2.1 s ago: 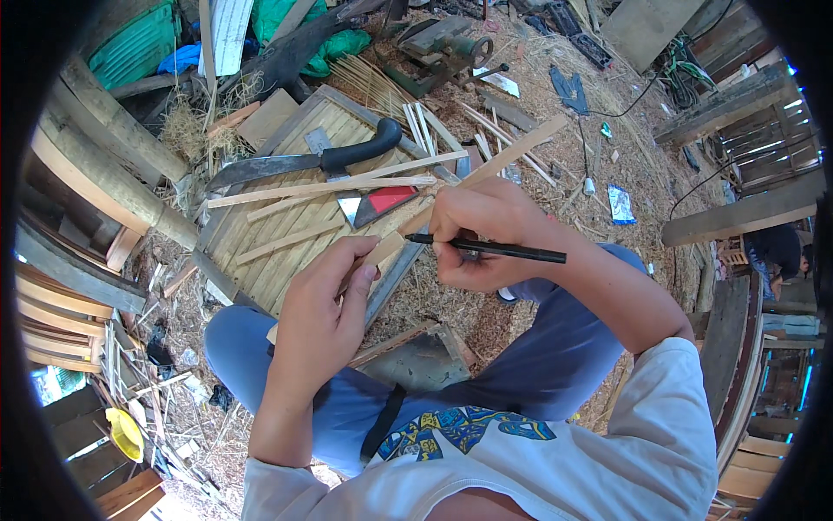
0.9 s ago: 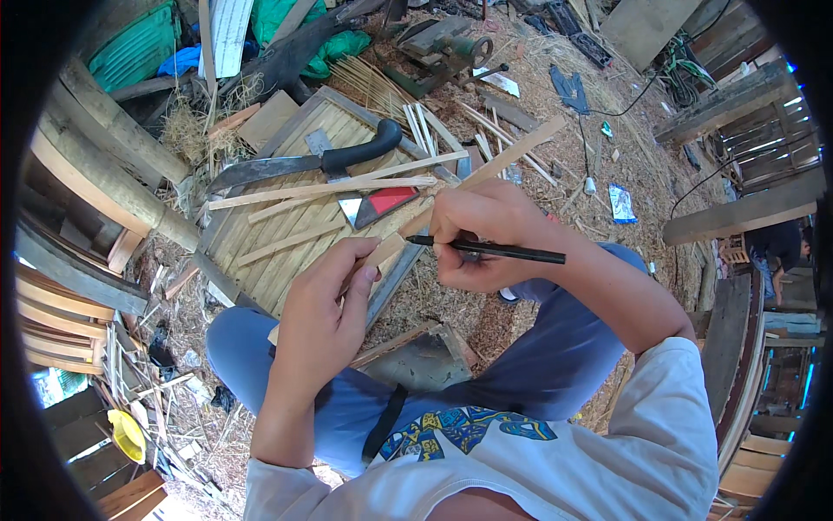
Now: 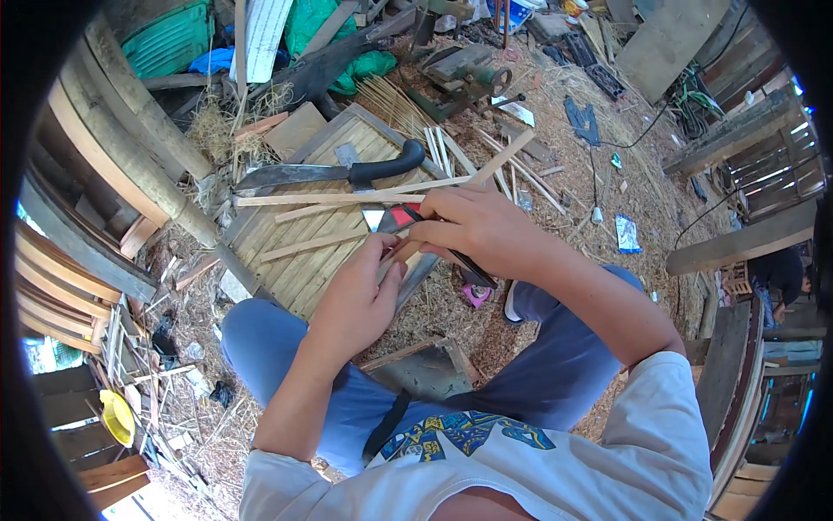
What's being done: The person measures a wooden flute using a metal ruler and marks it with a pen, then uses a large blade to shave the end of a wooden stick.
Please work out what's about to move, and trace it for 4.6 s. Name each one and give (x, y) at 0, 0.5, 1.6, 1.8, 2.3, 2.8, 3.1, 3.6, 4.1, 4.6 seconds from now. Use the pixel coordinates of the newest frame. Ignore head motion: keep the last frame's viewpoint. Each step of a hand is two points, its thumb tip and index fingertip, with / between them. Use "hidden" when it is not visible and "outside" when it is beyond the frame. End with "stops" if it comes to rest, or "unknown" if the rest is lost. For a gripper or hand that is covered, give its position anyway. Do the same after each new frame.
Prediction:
black pen: (461, 259) (449, 233) (404, 230) (415, 221) (549, 148) (570, 205) (533, 239) (503, 251) (513, 265) (518, 262)
wooden strip with drilled holes: (414, 240) (236, 151) (285, 155) (280, 155) (279, 151) (432, 188) (455, 190) (453, 201) (461, 218) (470, 220)
metal try square ruler with red handle: (375, 216) (375, 216) (364, 213) (366, 202) (475, 107) (498, 157) (455, 194) (426, 216) stops
left hand: (398, 261)/(396, 242) (240, 197)/(251, 187) (279, 193)/(287, 181) (270, 191)/(279, 181) (268, 192)/(281, 190) (408, 196)/(410, 209) (423, 207)/(431, 218) (412, 214)/(426, 237) (430, 223)/(431, 246) (437, 229)/(437, 250)
right hand: (433, 246)/(420, 232) (422, 221)/(418, 210) (392, 228)/(381, 211) (394, 217)/(383, 196) (498, 127)/(488, 109) (529, 220)/(543, 169) (513, 254)/(500, 222) (483, 272)/(469, 239) (482, 297)/(476, 251) (476, 289)/(491, 249)

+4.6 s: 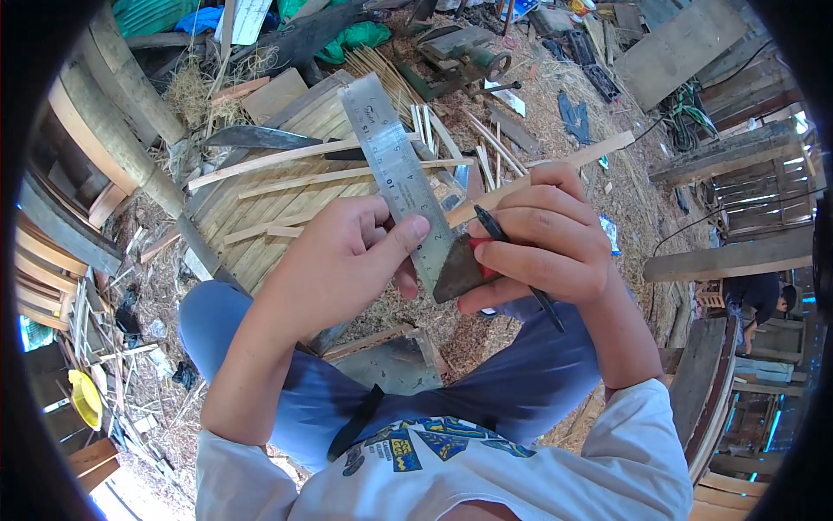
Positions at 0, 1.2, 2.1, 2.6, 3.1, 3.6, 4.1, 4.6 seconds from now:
black pen: (518, 268) (519, 256) (516, 241) (578, 217) (568, 206) (551, 224) (552, 232) (562, 229)
left hand: (425, 220)/(421, 243) (428, 228)/(426, 234) (422, 222)/(406, 253) (420, 216)/(404, 247) (418, 220)/(392, 251) (426, 227)/(405, 253) (426, 233)/(415, 256) (432, 234)/(410, 268)
right hand: (465, 294)/(491, 252) (472, 289)/(490, 237) (474, 288)/(478, 208) (512, 219)/(507, 190) (508, 220)/(503, 198) (488, 227)/(489, 216) (487, 235)/(493, 222) (493, 235)/(504, 223)

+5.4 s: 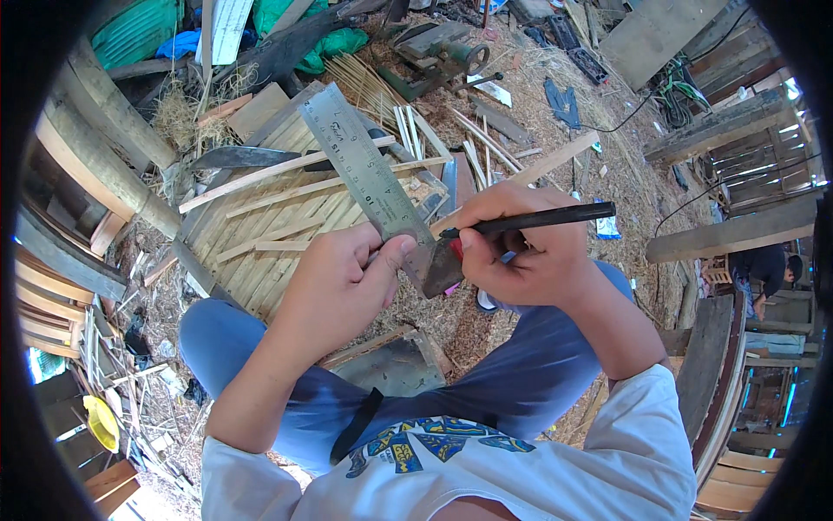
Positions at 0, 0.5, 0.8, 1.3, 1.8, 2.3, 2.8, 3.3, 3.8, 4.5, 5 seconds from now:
black pen: (528, 220) (524, 223) (516, 219) (515, 216) (515, 216) (515, 218) (519, 215) (507, 236) (482, 225) (514, 188) (463, 233)
wooden strip with drilled holes: (442, 225) (443, 227) (441, 229) (441, 229) (441, 229) (439, 228) (438, 228) (431, 223) (428, 213) (395, 204) (407, 200)
metal try square ruler with red handle: (388, 210) (388, 210) (389, 212) (390, 211) (390, 210) (388, 210) (387, 211) (384, 207) (383, 196) (422, 170) (367, 200)
right hand: (462, 237)/(464, 224) (458, 238)/(462, 229) (457, 242)/(461, 233) (458, 241)/(456, 231) (454, 234)/(456, 225) (456, 239)/(458, 231) (457, 234)/(457, 225) (459, 230)/(444, 211) (465, 265)/(441, 210) (488, 224)/(466, 168) (453, 268)/(421, 224)

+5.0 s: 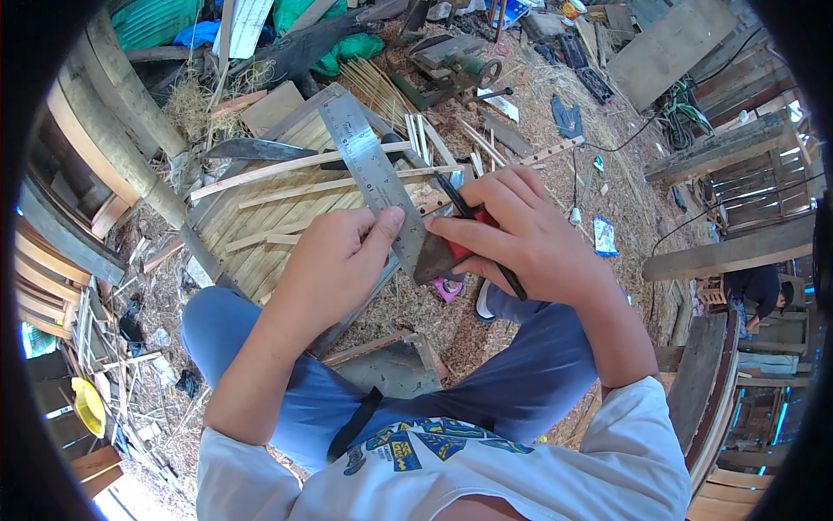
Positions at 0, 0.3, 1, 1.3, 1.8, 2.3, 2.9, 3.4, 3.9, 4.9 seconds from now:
black pen: (479, 234) (480, 235) (490, 229) (497, 230) (532, 206) (520, 209) (513, 213) (513, 212) (512, 212) (482, 197)
wooden strip with drilled holes: (426, 202) (425, 201) (429, 202) (433, 207) (444, 231) (445, 243) (445, 245) (445, 245) (445, 244) (324, 160)
metal try square ruler with red handle: (389, 198) (388, 196) (387, 191) (393, 194) (413, 223) (418, 230) (417, 229) (417, 228) (417, 228) (408, 158)
left hand: (394, 211)/(377, 249) (398, 209)/(384, 245) (395, 204)/(375, 245) (400, 209)/(382, 246) (414, 231)/(398, 265) (419, 236)/(400, 275) (420, 238)/(399, 276) (416, 236)/(393, 277) (419, 237)/(397, 276) (318, 168)/(298, 205)
right hand: (467, 268)/(441, 224) (465, 268)/(441, 225) (465, 263)/(450, 219) (467, 260)/(452, 216) (489, 218)/(474, 201) (474, 228)/(482, 221) (468, 237)/(476, 225) (467, 237)/(478, 226) (466, 238)/(478, 226) (443, 220)/(442, 169)

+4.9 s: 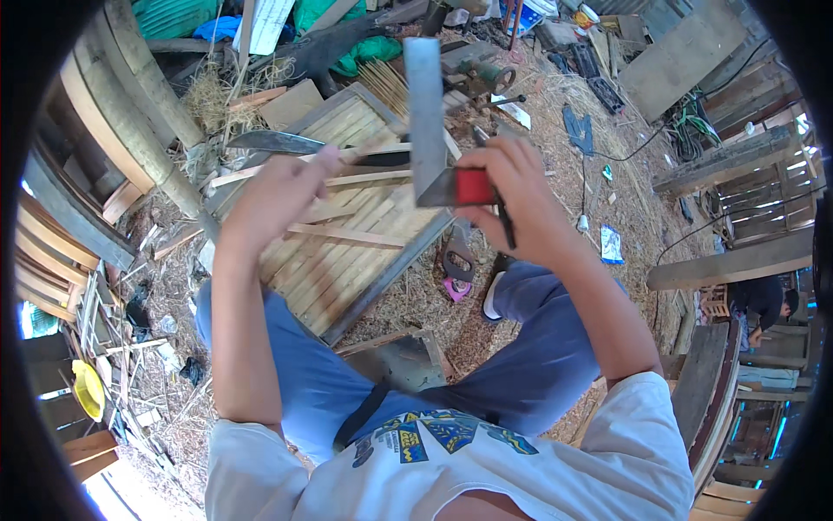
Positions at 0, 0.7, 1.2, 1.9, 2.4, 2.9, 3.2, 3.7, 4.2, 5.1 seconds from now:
black pen: (497, 195) (405, 231) (397, 239) (462, 208) (456, 210) (459, 207) stops
wooden strip with drilled holes: (349, 155) (270, 88) (247, 62) (244, 69) (252, 60) (263, 59) (263, 62) stops
metal try square ruler with red handle: (431, 156) (374, 183) (374, 175) (378, 193) stops
left hand: (344, 162)/(321, 197) (261, 102)/(284, 97) (245, 93)/(270, 71) (288, 104)/(297, 84) (308, 117)/(310, 96) (318, 125)/(316, 101) (322, 129)/(318, 105) (321, 133)/(317, 106) (325, 138)/(322, 116) (326, 134)/(322, 118)
right hand: (460, 216)/(462, 168) (397, 223)/(384, 201) (392, 231)/(385, 216) (414, 186)/(420, 165) (407, 194)/(412, 175) (406, 201)/(410, 188) (405, 202)/(411, 190) (408, 202)/(413, 187) (415, 200)/(417, 182) (416, 197)/(418, 181)

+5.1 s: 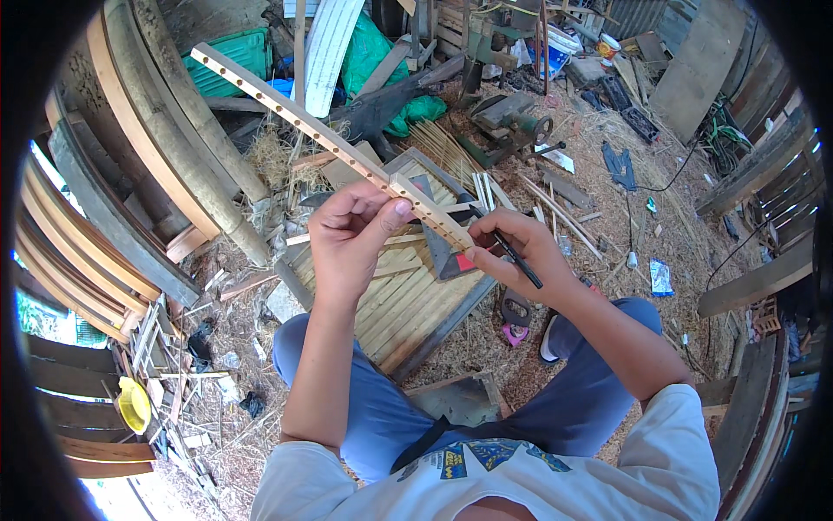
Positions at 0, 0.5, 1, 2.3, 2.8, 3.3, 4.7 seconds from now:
black pen: (513, 255) (513, 254) (519, 237) (529, 262) (530, 267) (533, 269) (538, 247)
wooden strip with drilled holes: (336, 146) (351, 153) (387, 192) (403, 209) (400, 207) (399, 208) (346, 169)
left hand: (397, 203)/(393, 190) (391, 192)/(387, 182) (363, 181)/(367, 177) (348, 177)/(365, 173) (347, 177)/(363, 172) (346, 176)/(366, 171) (366, 191)/(371, 179)
right hand: (472, 251)/(473, 238) (470, 253)/(467, 239) (480, 244)/(465, 227) (493, 290)/(481, 260) (493, 295)/(487, 273) (496, 292)/(492, 281) (499, 250)/(489, 241)

